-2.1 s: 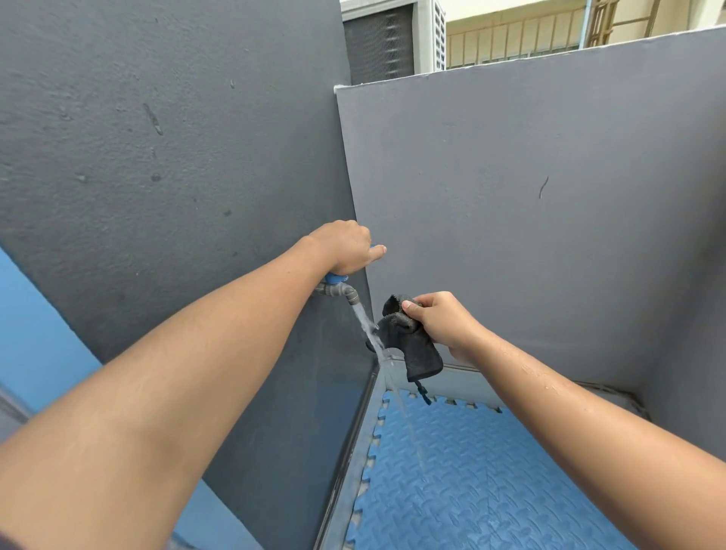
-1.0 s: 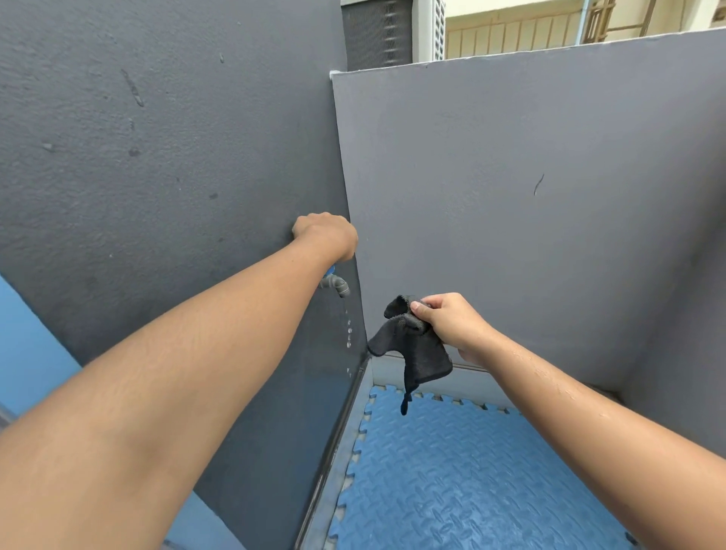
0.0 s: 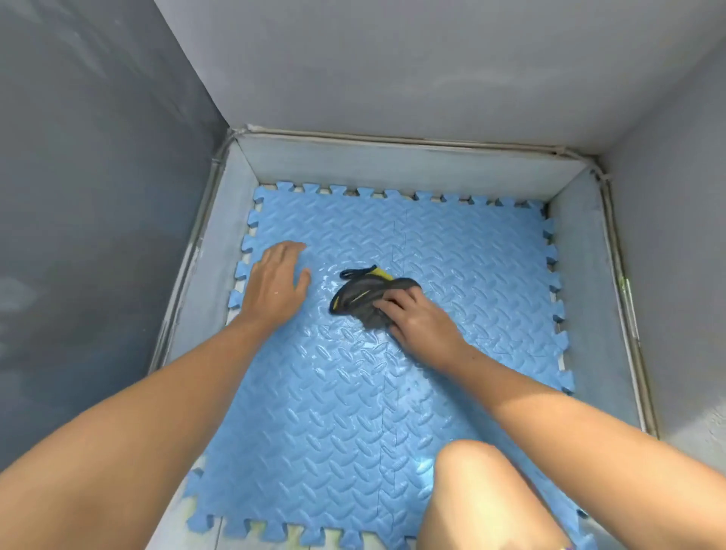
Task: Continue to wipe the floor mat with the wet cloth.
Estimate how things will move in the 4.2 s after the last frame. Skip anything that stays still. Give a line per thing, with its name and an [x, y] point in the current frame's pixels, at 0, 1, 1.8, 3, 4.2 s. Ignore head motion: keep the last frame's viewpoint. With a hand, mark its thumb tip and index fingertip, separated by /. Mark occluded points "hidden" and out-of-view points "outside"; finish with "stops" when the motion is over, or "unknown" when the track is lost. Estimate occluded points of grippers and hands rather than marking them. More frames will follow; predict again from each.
dark gray cloth: [370, 295] [380, 224] [441, 252] [474, 230] [289, 388]
left hand: [304, 272]/[300, 251] [297, 269]/[284, 242] [299, 269]/[283, 243] [290, 265]/[282, 243] [238, 450]/[237, 420]
right hand: [391, 325]/[379, 301] [396, 248]/[388, 226] [462, 257]/[465, 240] [458, 249]/[467, 235] [314, 413]/[305, 392]

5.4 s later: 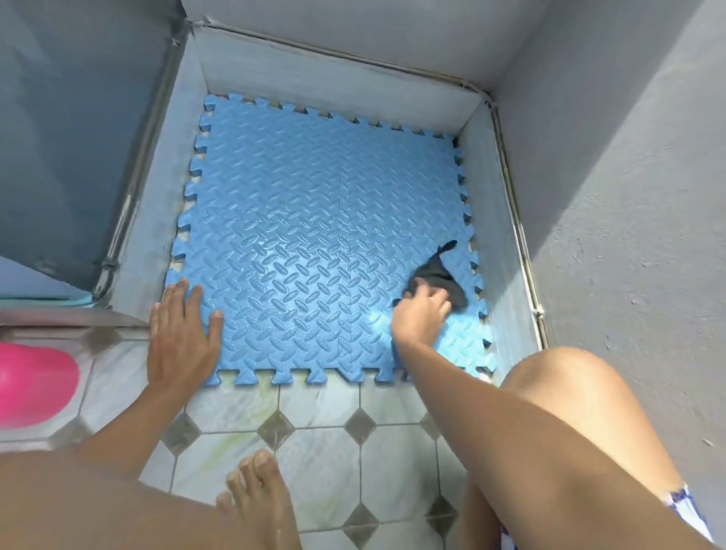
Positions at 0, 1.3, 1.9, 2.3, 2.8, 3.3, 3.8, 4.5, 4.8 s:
dark gray cloth: [434, 284] [301, 264] [358, 181] [215, 112] [439, 144] [288, 252] [363, 174] [133, 310] [69, 371]
pink spray bottle: [28, 383] [28, 383] [28, 383] [28, 383] [28, 383] [28, 383] [28, 383] [28, 383] outside
left hand: [211, 315]/[193, 292] [235, 268]/[226, 244] [237, 219]/[220, 196] [236, 222]/[220, 199] [235, 221]/[218, 197] [237, 217]/[219, 193] [238, 229]/[219, 200] [40, 380]/[12, 432] [47, 378]/outside
right hand: [412, 301]/[419, 285] [333, 288]/[327, 271] [342, 200]/[358, 192] [228, 156]/[223, 144] [440, 168]/[449, 162] [325, 291]/[305, 288] [349, 217]/[353, 201] [172, 333]/[157, 320] [137, 364]/[121, 349]

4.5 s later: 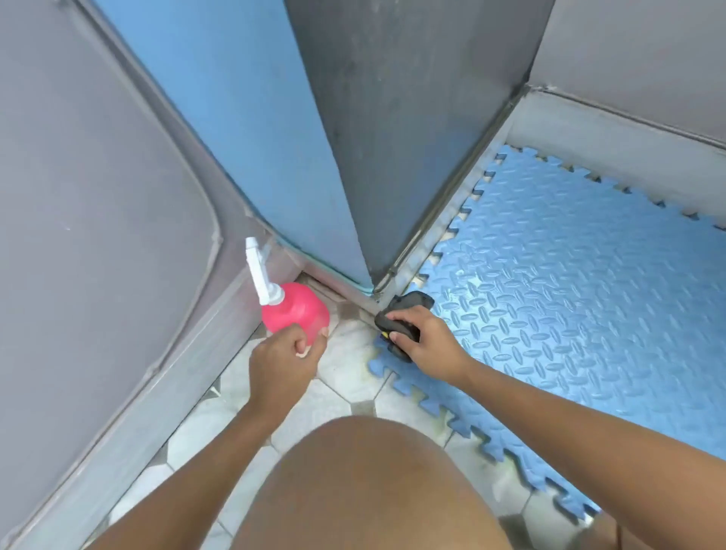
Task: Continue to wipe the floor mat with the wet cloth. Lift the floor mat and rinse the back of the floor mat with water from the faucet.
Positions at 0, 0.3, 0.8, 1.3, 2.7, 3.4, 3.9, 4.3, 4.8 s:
dark gray cloth: [400, 320] [363, 344] [294, 317] stops
blue foam floor mat: [590, 318] [590, 318] [590, 318] [590, 318] [563, 294] [537, 218] [530, 231] [529, 229] [490, 222]
pink spray bottle: [293, 310] [288, 312] [250, 346] [274, 349] stops
left hand: [320, 331]/[295, 355] [319, 328]/[275, 296] [284, 354]/[233, 331] [346, 349]/[346, 352] [515, 164]/[502, 205] [450, 23]/[333, 115] [464, 52]/[458, 29] outside outside
right hand: [393, 335]/[387, 319] [366, 347]/[360, 330] [304, 317]/[295, 301] [385, 340]/[352, 334] outside outside outside outside outside

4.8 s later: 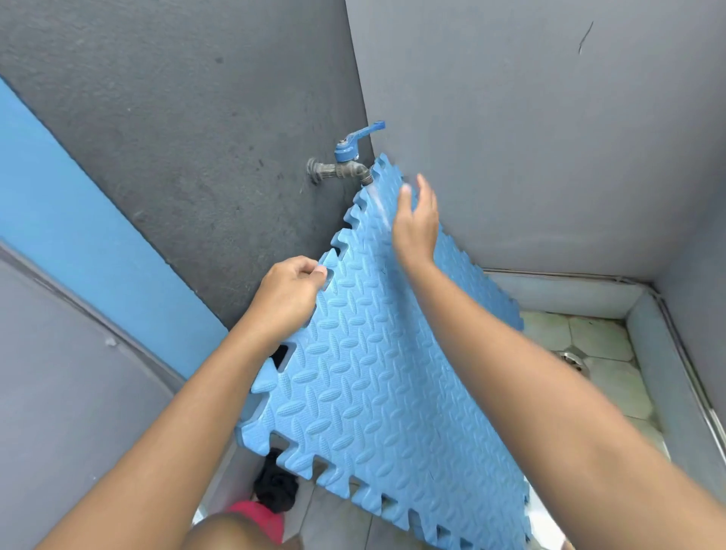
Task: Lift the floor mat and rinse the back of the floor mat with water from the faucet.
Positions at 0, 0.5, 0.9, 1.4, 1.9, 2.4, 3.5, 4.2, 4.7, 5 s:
blue foam floor mat: [391, 363] [417, 352] [414, 350] [409, 354] [403, 364] [399, 373] [402, 366] [419, 376] [418, 375] [429, 366]
left hand: [319, 260]/[322, 282] [335, 270]/[333, 279] [323, 271]/[322, 281] [322, 273]/[322, 280] [342, 285]/[323, 278] [338, 292]/[328, 283] [340, 293]/[331, 285] [340, 299]/[328, 297] [339, 296]/[325, 295] [351, 292]/[340, 287]
right hand: [401, 194]/[413, 185] [334, 401]/[348, 346] [374, 306]/[395, 285] [453, 395]/[472, 375] [380, 256]/[391, 242] [466, 301]/[473, 298] [374, 283]/[386, 258] [410, 145]/[395, 194] [371, 134]/[368, 142] [379, 136]/[374, 150]

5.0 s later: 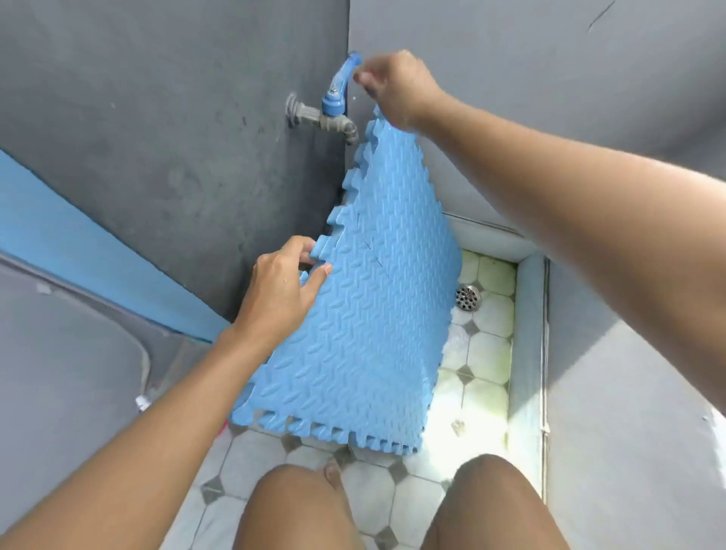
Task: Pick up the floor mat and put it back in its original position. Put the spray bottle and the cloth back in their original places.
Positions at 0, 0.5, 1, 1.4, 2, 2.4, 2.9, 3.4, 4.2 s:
blue foam floor mat: [374, 306] [369, 355] outside outside outside outside outside stops
pink spray bottle: [218, 429] [218, 429] [218, 429] [218, 429] [218, 429] [218, 429] [218, 429] [218, 429] [202, 412]
left hand: [329, 265]/[316, 254] [353, 382]/[330, 338] unknown
right hand: [374, 80]/[364, 95] [501, 189]/[481, 163] unknown

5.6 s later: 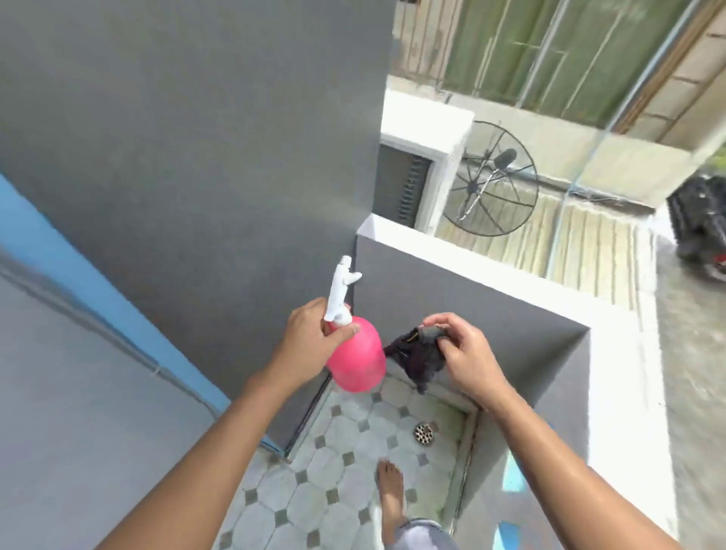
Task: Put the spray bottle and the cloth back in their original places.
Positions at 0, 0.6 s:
dark gray cloth: [417, 354] [532, 247]
pink spray bottle: [354, 349] [474, 236]
left hand: [353, 330]/[343, 320] [490, 212]/[479, 212]
right hand: [447, 347]/[424, 329] [538, 263]/[523, 252]

